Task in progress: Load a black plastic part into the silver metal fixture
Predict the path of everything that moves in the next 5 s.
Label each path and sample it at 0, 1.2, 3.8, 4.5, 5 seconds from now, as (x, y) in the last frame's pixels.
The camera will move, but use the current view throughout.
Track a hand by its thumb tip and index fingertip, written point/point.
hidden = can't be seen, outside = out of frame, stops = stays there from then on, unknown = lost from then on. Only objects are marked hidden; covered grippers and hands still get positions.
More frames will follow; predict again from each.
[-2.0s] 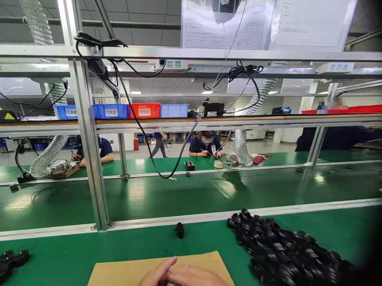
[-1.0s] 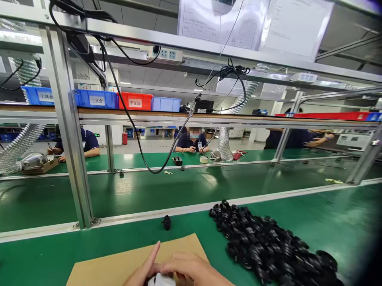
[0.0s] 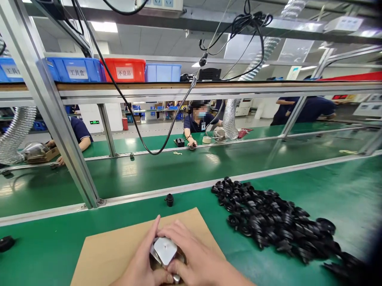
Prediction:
silver slotted metal fixture base: (164, 262) (166, 285) hidden (165, 264) (165, 265)
small square silver metal block: (165, 250) (168, 273) (176, 235) stops
black plastic part: hidden hidden (174, 229) (208, 202) (208, 202)
left hand: (176, 278)/(157, 216) outside/(160, 216) unknown
right hand: (178, 271)/(157, 240) outside/(157, 270) (177, 230)/(177, 223) (187, 222)/(184, 222) outside

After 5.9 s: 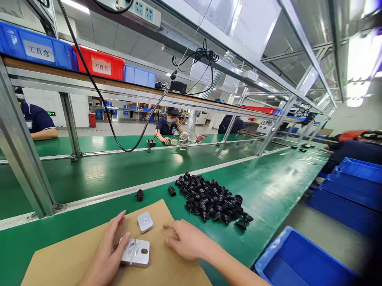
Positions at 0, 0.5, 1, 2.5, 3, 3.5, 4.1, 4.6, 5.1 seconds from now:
silver slotted metal fixture base: (134, 251) (134, 250) (134, 249) (134, 250) (138, 252) (140, 241) (136, 233) (137, 235) (136, 236)
black plastic part: (172, 191) (170, 190) (166, 183) hidden hidden hidden hidden hidden hidden
black plastic part: (140, 195) (140, 195) (140, 195) (140, 195) (140, 195) (146, 206) (137, 223) stops
left hand: (126, 232)/(124, 213) (127, 230)/(126, 213) (126, 230)/(126, 214) (129, 236)/(129, 215) (138, 273)/(136, 221) (133, 254)/(131, 217) (133, 235)/(128, 214) stops
right hand: (169, 239)/(163, 227) (168, 195)/(173, 191) (167, 184)/(167, 181) (205, 219)/(202, 216) (139, 191)/(140, 189) (148, 193)/(147, 199) (141, 213)/(141, 216) (139, 214)/(140, 220) (139, 232)/(134, 220)

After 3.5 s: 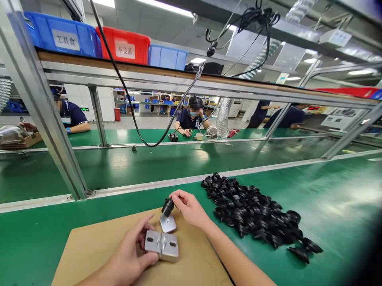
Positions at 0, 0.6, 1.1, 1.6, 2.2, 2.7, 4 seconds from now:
silver slotted metal fixture base: (161, 245) (158, 236) (158, 238) (158, 240) (161, 245) (155, 235) (151, 234)
small square silver metal block: (168, 223) hidden hidden hidden (167, 215) (167, 213) (158, 227)
black plastic part: (168, 207) (159, 225) (158, 228) (158, 227) (162, 240) (157, 228) hidden
left hand: (154, 257)/(153, 216) (154, 238)/(149, 212) (154, 236)/(150, 213) (153, 236)/(150, 214) (155, 261)/(156, 221) (151, 248)/(150, 216) (150, 249)/(153, 217)
right hand: (171, 195)/(169, 200) (164, 216)/(163, 219) (162, 217)/(162, 223) (161, 236)/(155, 222) (174, 222)/(162, 207) (167, 224)/(164, 198) (163, 240)/(151, 219)

